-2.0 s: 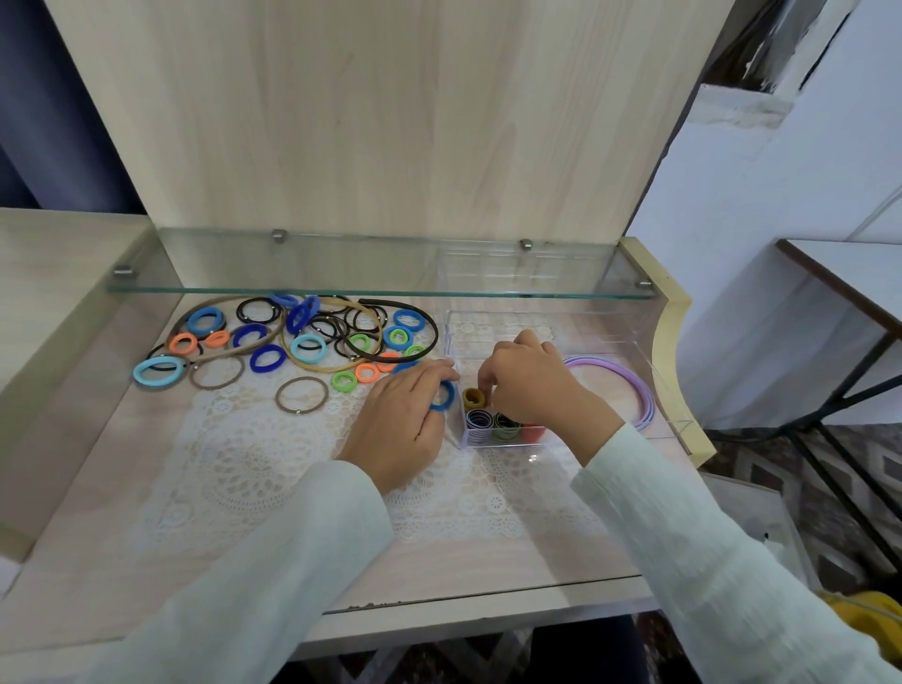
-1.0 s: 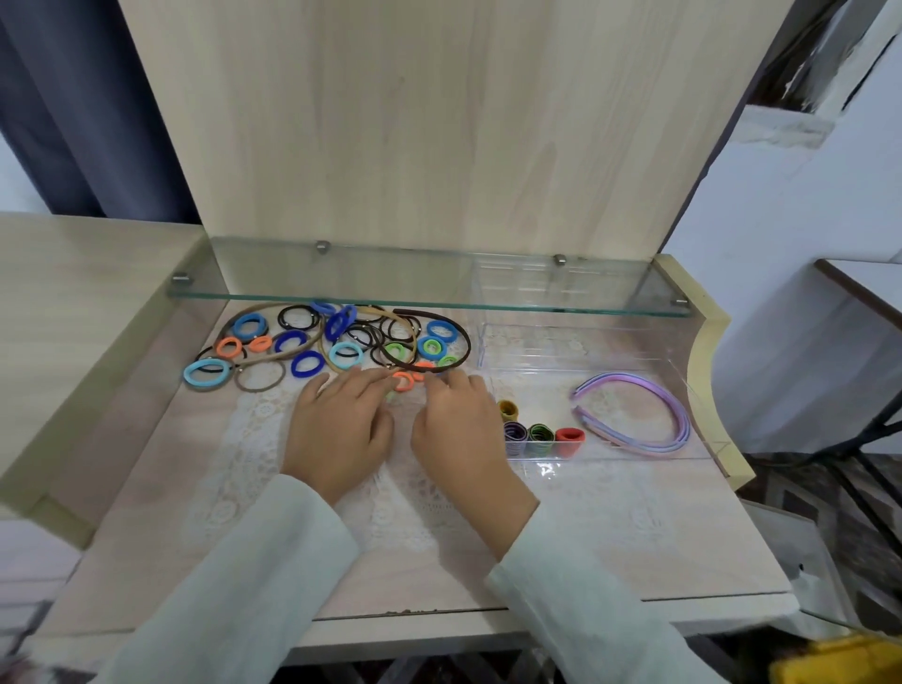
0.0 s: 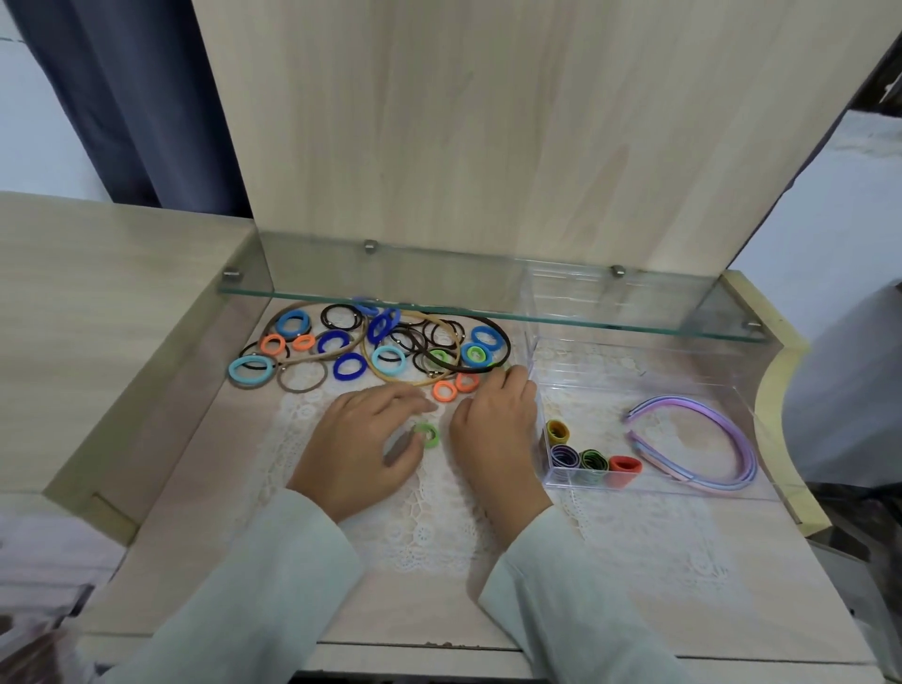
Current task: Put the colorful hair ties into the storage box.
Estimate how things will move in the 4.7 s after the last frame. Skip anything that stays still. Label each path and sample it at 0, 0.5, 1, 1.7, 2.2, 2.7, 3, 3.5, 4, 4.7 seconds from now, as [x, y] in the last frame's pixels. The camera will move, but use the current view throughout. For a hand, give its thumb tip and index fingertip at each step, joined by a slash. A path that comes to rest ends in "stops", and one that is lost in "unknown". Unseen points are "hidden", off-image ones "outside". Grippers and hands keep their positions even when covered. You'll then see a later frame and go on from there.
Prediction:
light green hair tie: hidden hidden hidden [452, 386] [420, 423] [419, 431] [421, 432] stops
left hand: [418, 433]/[430, 406] [404, 415]/[408, 375] [389, 409]/[392, 370] [387, 409]/[392, 366] [387, 406]/[392, 362] [387, 403]/[392, 360] [383, 399]/[395, 362] [407, 372]/[415, 361] [427, 378]/[433, 363] [413, 375]/[416, 359]
right hand: [479, 401]/[490, 382] [479, 397]/[488, 372] [464, 378]/[476, 373] [463, 401]/[460, 393] [430, 430]/[436, 431] [425, 439]/[432, 435] [431, 433]/[433, 423] [456, 369]/[465, 348] [458, 365]/[469, 369] [458, 365]/[464, 363]

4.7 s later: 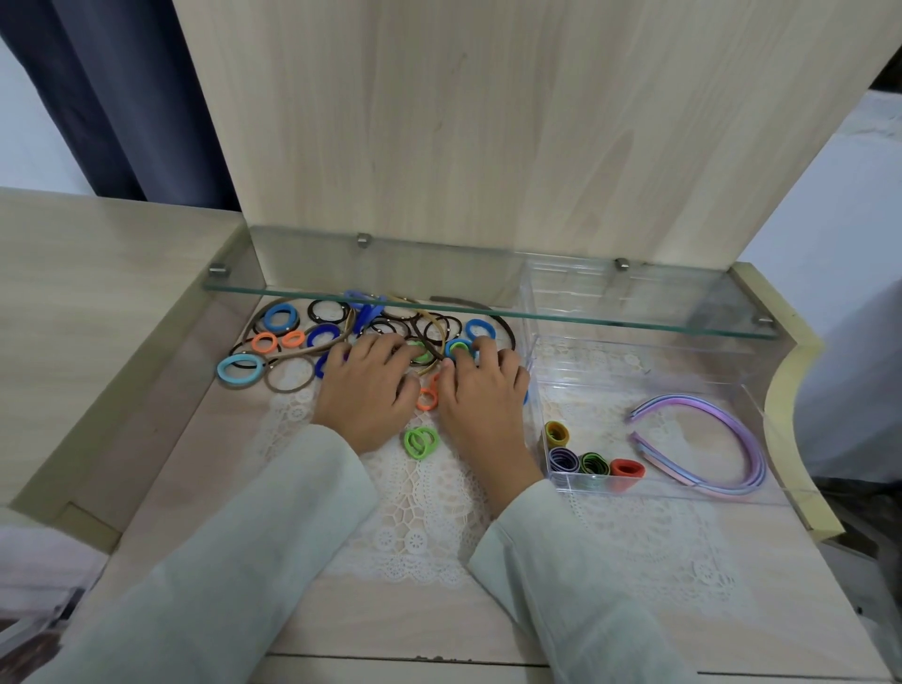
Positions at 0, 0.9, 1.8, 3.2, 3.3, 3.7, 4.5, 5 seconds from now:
light green hair tie: [421, 355] [406, 356] [395, 353] [392, 414] [391, 415] [392, 415] [391, 419] [417, 416]
light green hair tie: [459, 348] [455, 351] [450, 355] [424, 416] [424, 413] [430, 402] [452, 402] [452, 398]
left hand: [407, 374]/[411, 357] [398, 369]/[404, 356] [402, 358]/[393, 350] [392, 422]/[392, 416] [392, 422]/[392, 417] [393, 420]/[393, 416] [381, 427]/[391, 420] [397, 419]/[404, 413]
right hand: [454, 363]/[461, 361] [450, 366]/[456, 358] [446, 373]/[450, 367] [422, 435]/[421, 405] [426, 431]/[423, 402] [436, 425]/[429, 395] [448, 414]/[449, 396] [456, 409]/[452, 394]

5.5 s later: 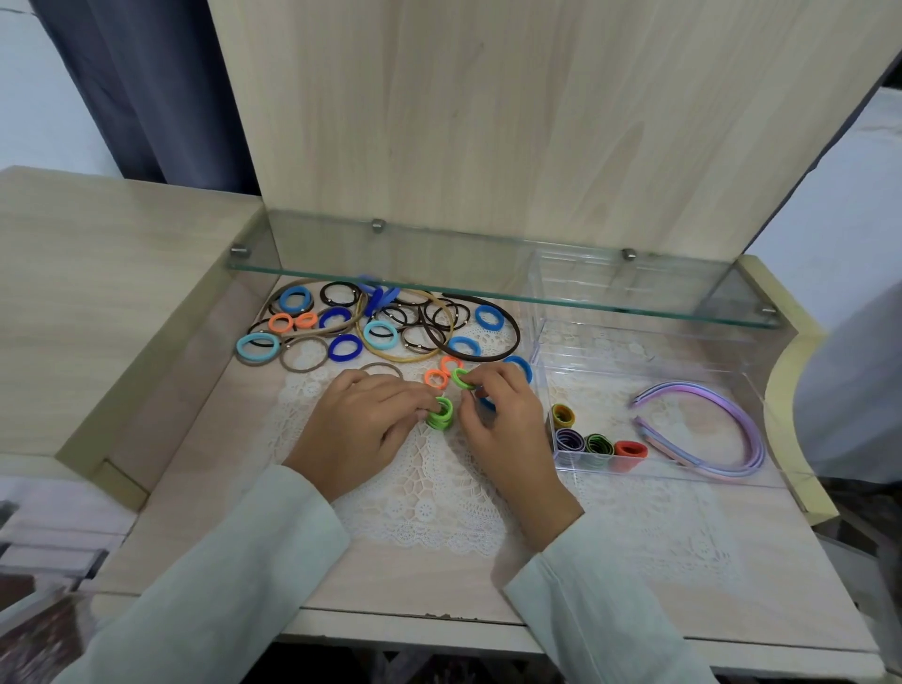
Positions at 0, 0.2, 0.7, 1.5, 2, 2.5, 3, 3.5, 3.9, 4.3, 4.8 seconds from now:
light green hair tie: [440, 420] [440, 420] [440, 420] [440, 420] [435, 422] [437, 427] [441, 424] [534, 408] [612, 413] [611, 427] [604, 432]
light green hair tie: [440, 415] [440, 415] [440, 415] [440, 415] [435, 418] [437, 423] [442, 418] [537, 402] [616, 407] [613, 423] [606, 430]
light green hair tie: [443, 406] [443, 407] [438, 409] [438, 409] [437, 410] [437, 412] [441, 406] [524, 389] [595, 395] [591, 413] [584, 422]
light green hair tie: [462, 378] [463, 379] [458, 382] [440, 404] [439, 406] [440, 406] [442, 400] [529, 383] [600, 390] [594, 408] [587, 418]
left hand: [419, 411]/[432, 405] [418, 412]/[433, 406] [381, 396]/[419, 363] [391, 386]/[395, 347] [396, 394]/[396, 343] [398, 395]/[408, 334] [425, 390]/[459, 378] [499, 379]/[540, 368] [567, 391]/[610, 372] [548, 405]/[595, 400] [534, 418]/[593, 416]
right hand: [466, 391]/[463, 377] [466, 393]/[463, 377] [461, 396]/[457, 382] [439, 419]/[442, 406] [436, 426]/[444, 416] [444, 420]/[435, 403] [435, 414]/[434, 407] [522, 401]/[516, 390] [595, 407]/[586, 393] [592, 423]/[580, 409] [590, 424]/[575, 413]

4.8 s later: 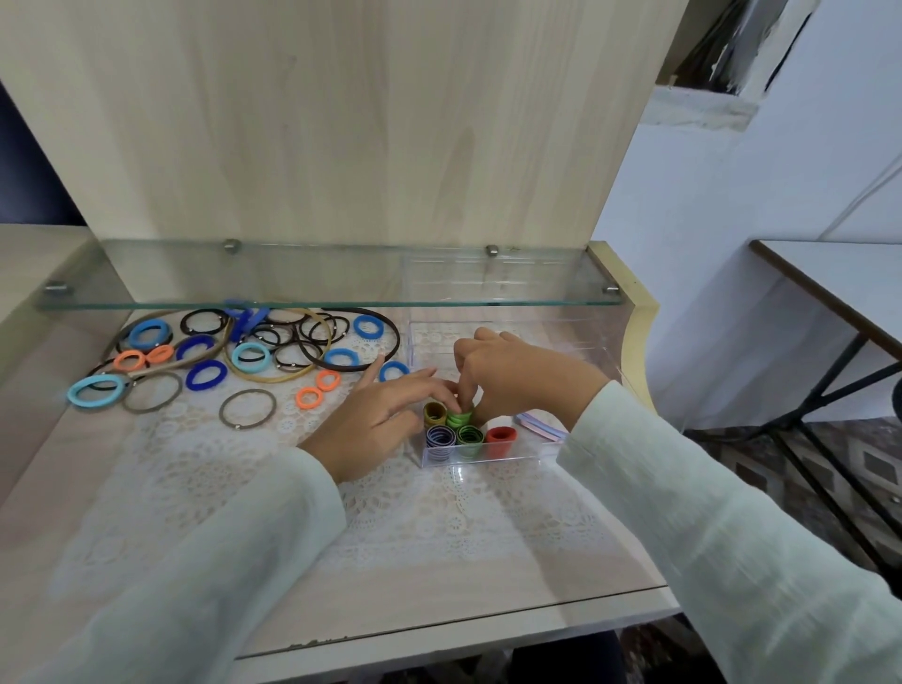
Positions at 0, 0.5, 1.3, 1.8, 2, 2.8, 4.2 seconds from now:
orange hair tie: [310, 398] [310, 398] [310, 398] [310, 398] [310, 398] [310, 398] [295, 419]
left hand: [403, 420]/[459, 409] [407, 418]/[463, 406] [410, 424]/[461, 416] [411, 424]/[461, 411] [412, 423]/[461, 403] [414, 413]/[430, 409] [269, 446]/[292, 427]
right hand: [462, 417]/[450, 408] [467, 413]/[453, 407] [481, 403]/[450, 413] [466, 407]/[476, 408] [459, 383]/[481, 402] [455, 368]/[467, 406] [331, 413]/[329, 391]

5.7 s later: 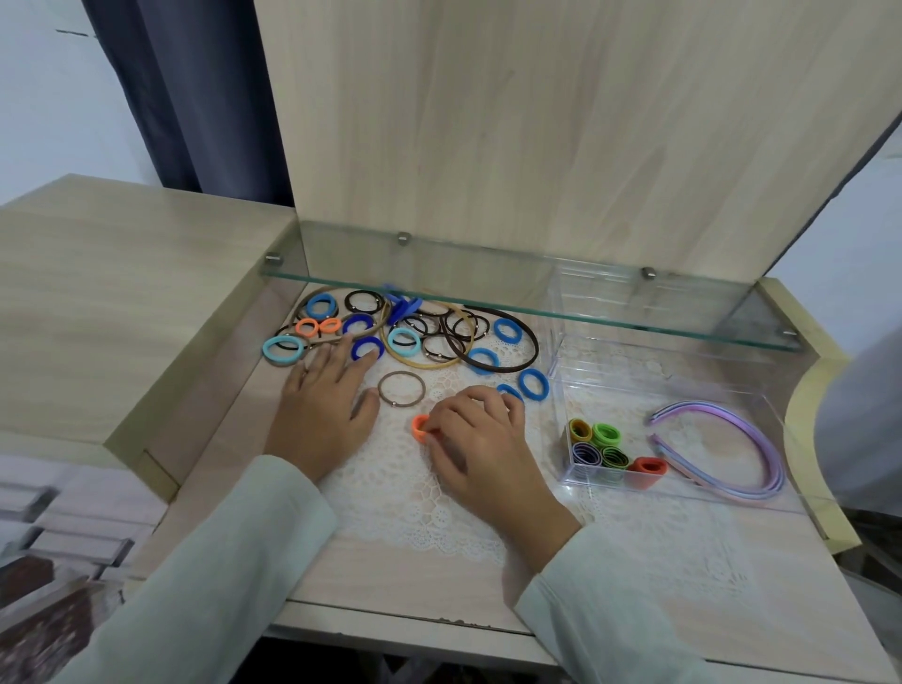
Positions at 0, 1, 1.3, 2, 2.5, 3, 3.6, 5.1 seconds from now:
orange hair tie: [306, 327] hidden hidden [353, 334] [422, 389] [436, 423] [431, 423] [429, 423]
orange hair tie: [331, 326] [331, 326] [331, 326] [331, 326] [331, 326] [331, 326] [331, 326] [361, 341]
left hand: [367, 394]/[366, 361] [312, 321]/[300, 338] [322, 314]/[305, 327] [352, 337]/[350, 340] [416, 397]/[417, 385] [427, 432]/[433, 422] [422, 435]/[427, 418] [346, 345]/[351, 340]
right hand: [428, 434]/[429, 426] [471, 405]/[487, 375] [469, 402]/[484, 378] [472, 405]/[488, 383] [471, 405]/[488, 390] stops

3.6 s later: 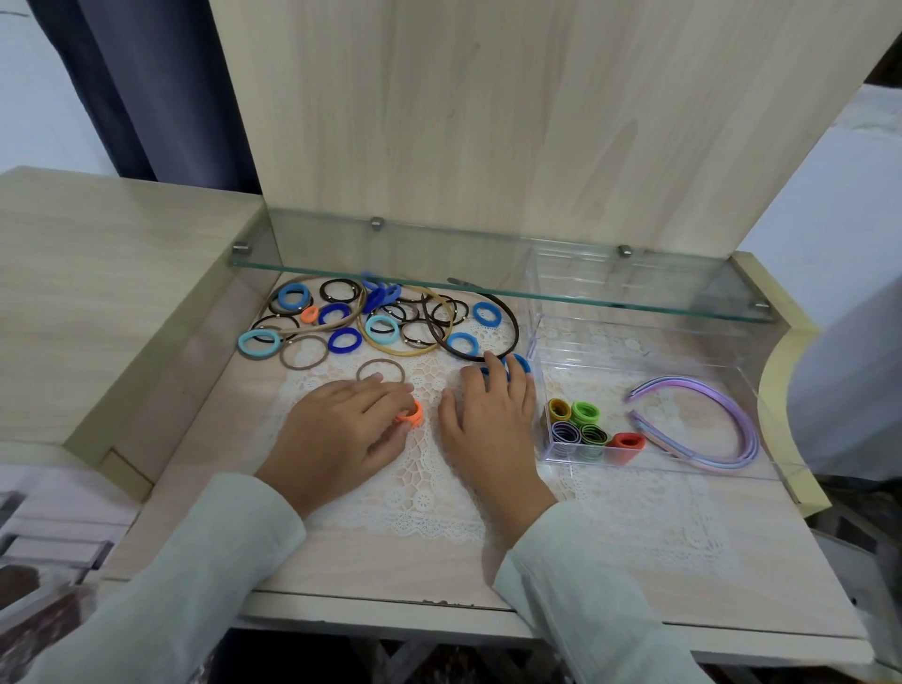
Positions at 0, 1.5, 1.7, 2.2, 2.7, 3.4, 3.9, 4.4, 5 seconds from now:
orange hair tie: [309, 315] [337, 329] [383, 374] [408, 403] [411, 405] [409, 406] [409, 406] [410, 404] [415, 400]
left hand: [401, 422]/[407, 404] [321, 334]/[327, 329] [369, 378]/[374, 376] [387, 408]/[401, 405] [390, 404]/[405, 408] [372, 394]/[377, 361] [374, 394]/[378, 352] [379, 403]/[373, 342] [382, 414]/[417, 350]
right hand: [452, 391]/[469, 373] [453, 390]/[469, 379] [453, 392]/[469, 383] [454, 394]/[469, 385] [454, 397]/[470, 383] [430, 431]/[408, 407] [424, 432]/[411, 413] [404, 419]/[400, 401] [404, 415]/[405, 400]

